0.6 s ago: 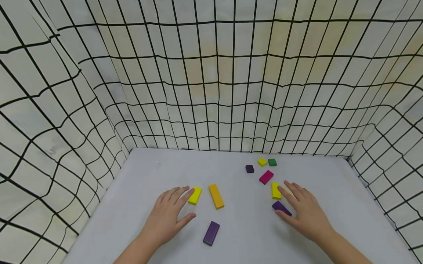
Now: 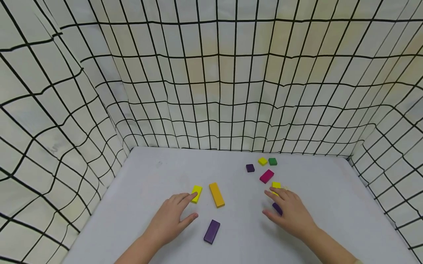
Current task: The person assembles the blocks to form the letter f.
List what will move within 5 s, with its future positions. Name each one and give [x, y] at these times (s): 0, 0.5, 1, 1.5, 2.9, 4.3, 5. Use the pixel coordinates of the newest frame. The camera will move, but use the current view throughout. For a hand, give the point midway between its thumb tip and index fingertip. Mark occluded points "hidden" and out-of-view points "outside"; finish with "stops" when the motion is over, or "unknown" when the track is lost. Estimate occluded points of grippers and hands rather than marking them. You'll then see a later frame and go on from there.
dark purple rectangular block: [212, 232] [212, 232] [212, 232] [212, 232] [211, 230] [227, 223] [237, 223]
left hand: [190, 204] [194, 207] [197, 217] [201, 225] [204, 228] [219, 220] [228, 221]
right hand: [255, 201] [245, 205] [231, 213] [217, 224] [208, 225] [221, 213] [230, 213]

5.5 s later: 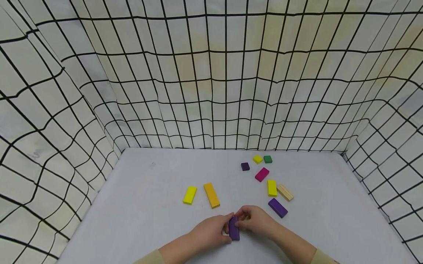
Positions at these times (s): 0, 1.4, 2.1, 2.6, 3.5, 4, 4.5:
left hand: [225, 226] [227, 232] stops
right hand: [227, 220] [228, 225] [228, 226] [229, 225] [258, 205] [267, 202] [266, 206]

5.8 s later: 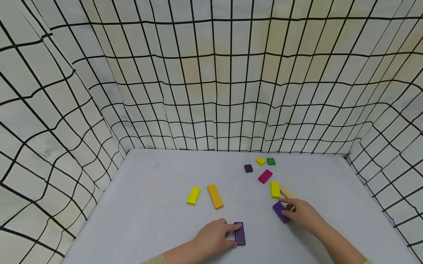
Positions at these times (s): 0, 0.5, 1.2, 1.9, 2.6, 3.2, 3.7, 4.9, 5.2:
purple rectangular block: [282, 212] [281, 210] [270, 207] [245, 206] [237, 213] stops
right hand: [271, 207] [271, 204] [261, 201] [236, 200] [229, 207] [229, 208] [230, 209] [229, 208] [232, 211]

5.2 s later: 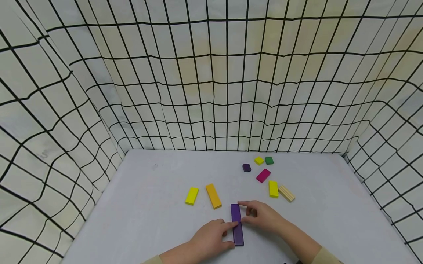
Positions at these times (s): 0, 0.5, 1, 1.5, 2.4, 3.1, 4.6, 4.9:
left hand: [229, 234] [229, 234] [229, 234] [229, 234] [219, 218] [204, 192] [209, 192] [209, 189]
right hand: [230, 211] [229, 219] stops

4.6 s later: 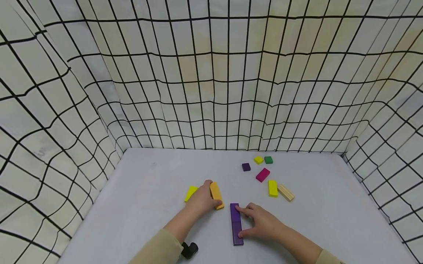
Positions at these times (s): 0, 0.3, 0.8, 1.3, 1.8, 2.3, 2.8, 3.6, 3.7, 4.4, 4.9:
long orange block: [217, 196] [217, 194] [220, 189] [230, 188] [233, 190] [234, 191] stops
left hand: [208, 191] [209, 188] [211, 182] [221, 182] [224, 185] [225, 186] stops

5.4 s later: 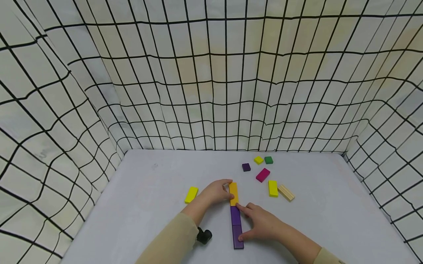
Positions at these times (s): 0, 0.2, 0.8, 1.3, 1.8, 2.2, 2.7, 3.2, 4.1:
yellow rectangular block: [192, 195] [192, 195] [192, 195] [192, 195] [192, 195] [192, 194] [193, 194] [200, 191] [212, 187]
left hand: [225, 189] [225, 187] [208, 185] [193, 185] [185, 192] [184, 193] [186, 193] [192, 191] [204, 186]

